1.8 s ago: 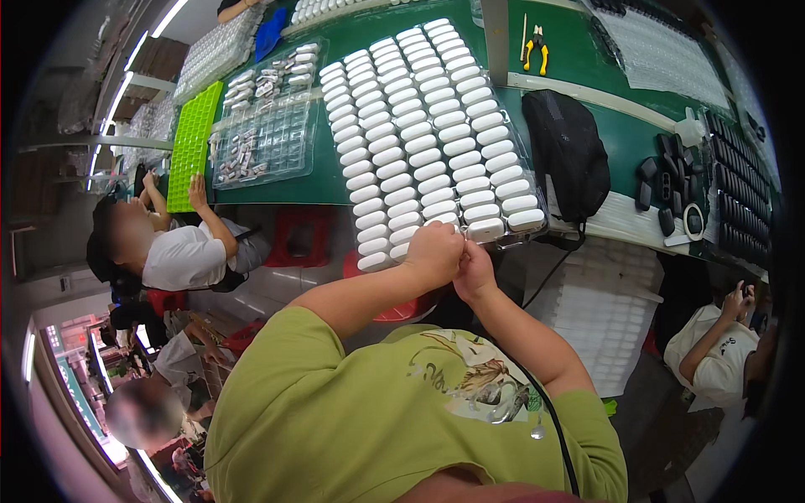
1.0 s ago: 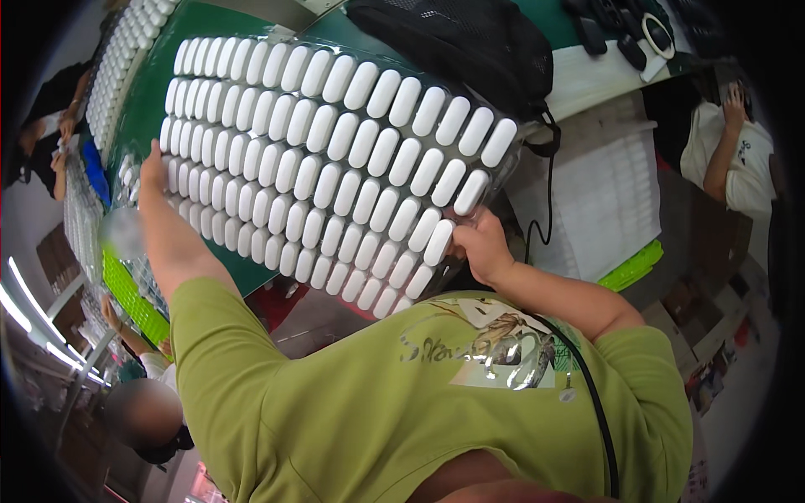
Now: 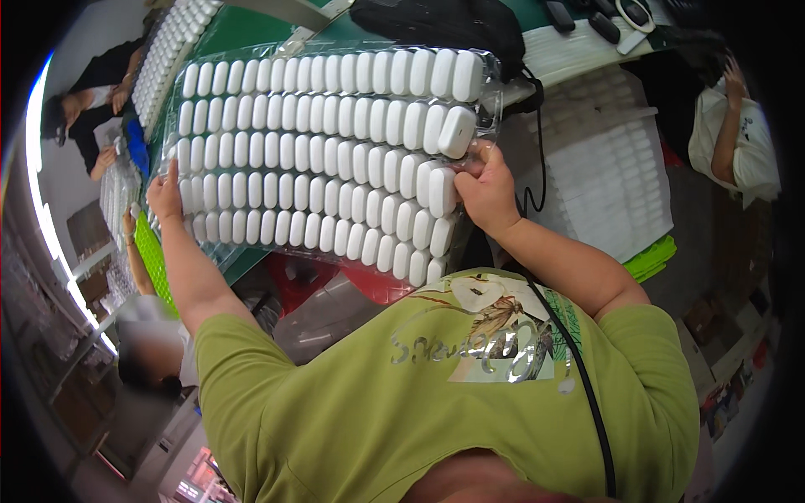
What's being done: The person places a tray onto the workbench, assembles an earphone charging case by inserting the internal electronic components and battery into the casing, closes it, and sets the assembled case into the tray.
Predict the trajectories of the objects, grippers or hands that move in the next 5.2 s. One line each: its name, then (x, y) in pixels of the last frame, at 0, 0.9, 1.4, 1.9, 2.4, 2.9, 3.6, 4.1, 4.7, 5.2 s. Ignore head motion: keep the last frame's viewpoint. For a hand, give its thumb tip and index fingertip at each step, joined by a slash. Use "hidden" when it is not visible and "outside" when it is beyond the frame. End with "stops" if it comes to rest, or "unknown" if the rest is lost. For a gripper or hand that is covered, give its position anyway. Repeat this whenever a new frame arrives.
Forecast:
clear tray of white earphone cases: (321, 157) (312, 181) (348, 165) (371, 71) (374, 84) (514, 153) (591, 278) (566, 242) (551, 224) (549, 219)
left hand: (175, 161)/(171, 183) (135, 188)/(137, 214) (110, 118)/(97, 143) (116, 39)/(95, 74) (149, 40)/(128, 71) outside (599, 159)/(568, 141) (549, 133)/(514, 122) (525, 119)/(493, 107) (511, 95)/(488, 90)
right hand: (459, 171)/(463, 144) (482, 122)/(490, 97) (612, 150)/(607, 134) (636, 59)/(630, 49) (596, 85)/(598, 55) (654, 220)/(665, 199) (622, 350)/(635, 347) (586, 308)/(598, 304) (577, 300)/(587, 295) (571, 302)/(579, 302)

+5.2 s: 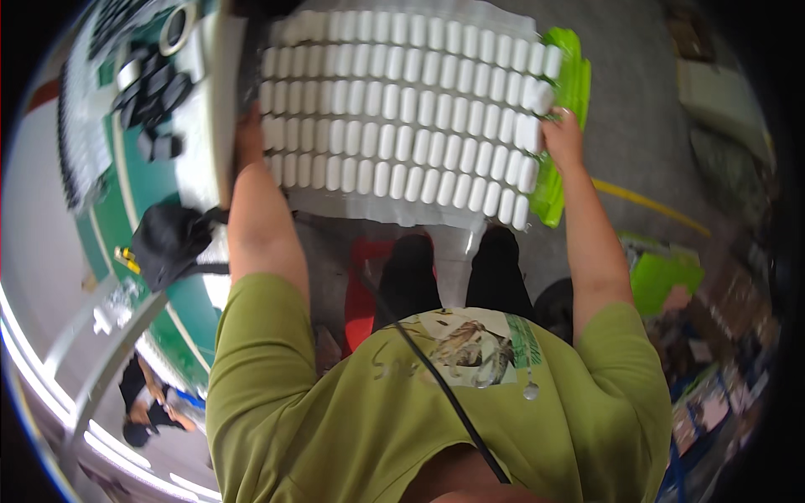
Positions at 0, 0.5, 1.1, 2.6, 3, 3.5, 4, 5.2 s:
clear tray of white earphone cases: (402, 107) (381, 105) (362, 107) (378, 99) stops
closed white earphone case: (130, 74) (130, 74) (130, 74) (113, 91) (122, 89) (235, 77) (244, 63) hidden
left hand: (258, 101)/(255, 118) (219, 115)/(225, 124) (213, 114)/(224, 121) (129, 97)/(114, 92) (136, 89)/(124, 87) (273, 91)/(270, 74) (266, 64)/(247, 72) (283, 101)/(279, 88)
right hand: (542, 122)/(551, 111) (516, 108)/(520, 102) (511, 92)/(504, 87) (558, 127)/(551, 135) (567, 120)/(590, 128) (283, 28)/(291, 22) (273, 34)/(264, 25) (564, 150)/(566, 152)

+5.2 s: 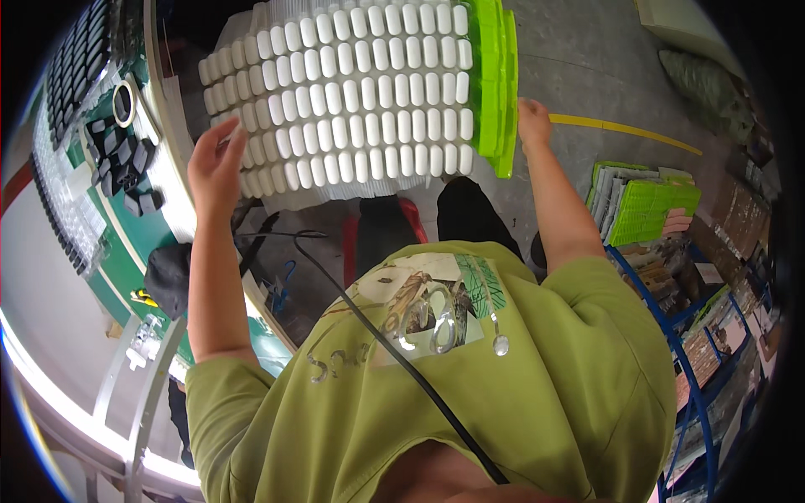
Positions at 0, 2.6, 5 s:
green plastic tray: hidden (255, 371) (247, 350)
left hand: (238, 134)/(234, 121) (338, 397)/(337, 395) (290, 349)/(277, 354)

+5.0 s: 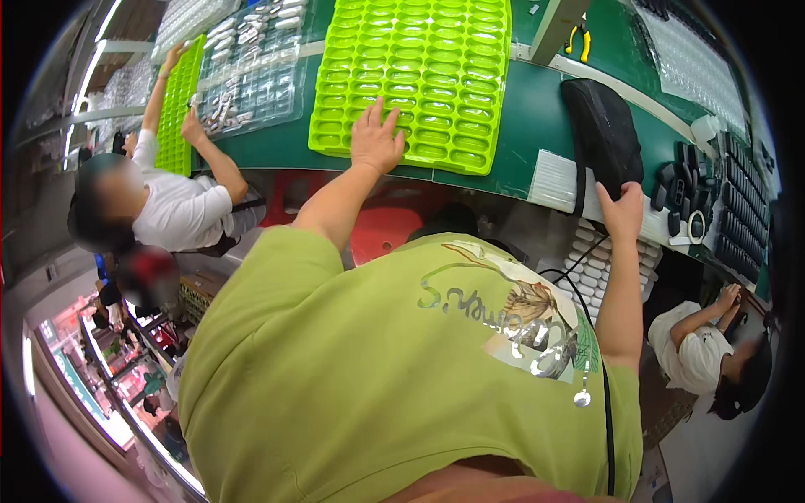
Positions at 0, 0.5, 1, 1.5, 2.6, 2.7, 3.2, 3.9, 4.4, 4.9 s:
green plastic tray: (415, 69) (409, 65) (409, 50) stops
white hinged charging case shell: hidden hidden hidden hidden (280, 31) (280, 31) (284, 27) (310, 48) (362, 78) (352, 72)
left hand: (400, 134)/(395, 109) (397, 124)/(383, 97) (366, 130)/(366, 102) (352, 135)/(352, 106) (374, 156)/(374, 123) (358, 151)/(355, 120) (288, 34)/(285, 28) (312, 52)/(304, 48) (373, 95)/(361, 64) (355, 93)/(353, 56)
right hand: (606, 184)/(623, 185) (601, 181)/(608, 186) (463, 249)/(467, 251) (406, 186)/(413, 174) (496, 229)/(511, 225) (516, 258)/(530, 263) (571, 271)/(577, 270) (404, 103)/(410, 95) (370, 66)/(378, 53) (352, 55)/(360, 40)

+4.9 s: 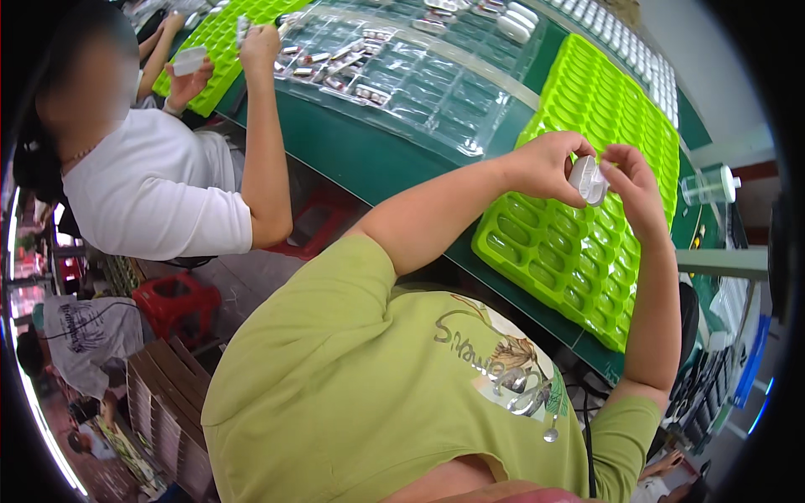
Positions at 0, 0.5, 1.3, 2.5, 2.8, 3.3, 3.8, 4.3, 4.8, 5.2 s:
white hinged charging case shell: (589, 180) (582, 170) (571, 154) (597, 231) (593, 238) (595, 244) (593, 245) (576, 260) (579, 259) (583, 254)
charging case insert with battery: hidden hidden (654, 163) (625, 244) (602, 247) (611, 252) (616, 251) (607, 253) (624, 248) (614, 250)
left hand: (581, 208)/(595, 161) (589, 198)/(594, 154) (567, 177)/(563, 126) (577, 253)/(605, 208) (574, 260)/(605, 222) (575, 271)/(606, 228) (575, 268)/(597, 225) (599, 242)/(597, 245) (596, 246)/(591, 250) (595, 253)/(603, 232)
right hand: (602, 163)/(604, 149) (391, 84)/(398, 82) (658, 172)/(646, 146) (612, 261)/(640, 224) (591, 270)/(617, 233) (598, 270)/(627, 237) (603, 271)/(629, 235) (593, 277)/(620, 234) (641, 254)/(621, 235) (636, 255)/(611, 236)

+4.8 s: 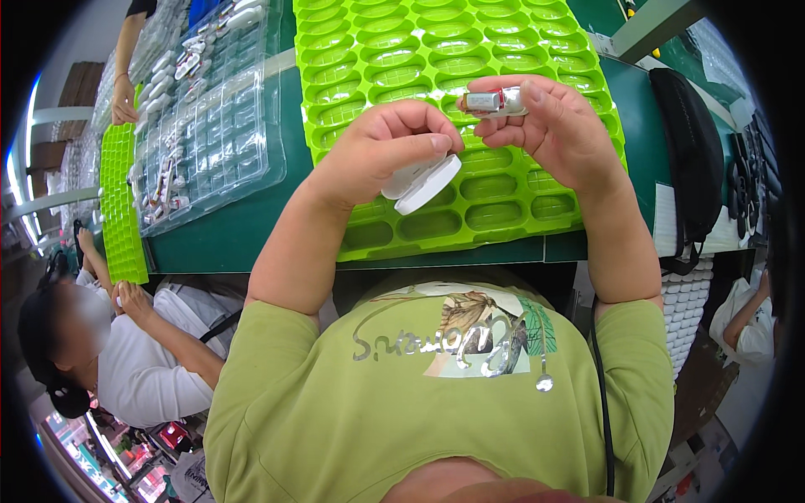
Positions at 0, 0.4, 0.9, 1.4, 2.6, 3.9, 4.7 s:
white hinged charging case shell: (421, 179) (430, 163) (420, 151) (417, 143) hidden hidden (409, 154)
charging case insert with battery: (493, 102) (484, 116) (467, 114) (481, 101) (446, 137) (478, 116) (465, 229)
left hand: (447, 136)/(455, 142) (460, 142)/(454, 107) (454, 129)/(442, 114) (443, 126)/(439, 107) (457, 152)/(450, 127) (499, 129)/(473, 138) (466, 191)/(456, 208)
right hand: (522, 88)/(479, 89) (516, 97)/(466, 102) (481, 126)/(468, 101) (499, 98)/(491, 81) (486, 146)/(470, 124) (496, 152)/(483, 102) (488, 213)/(483, 207)

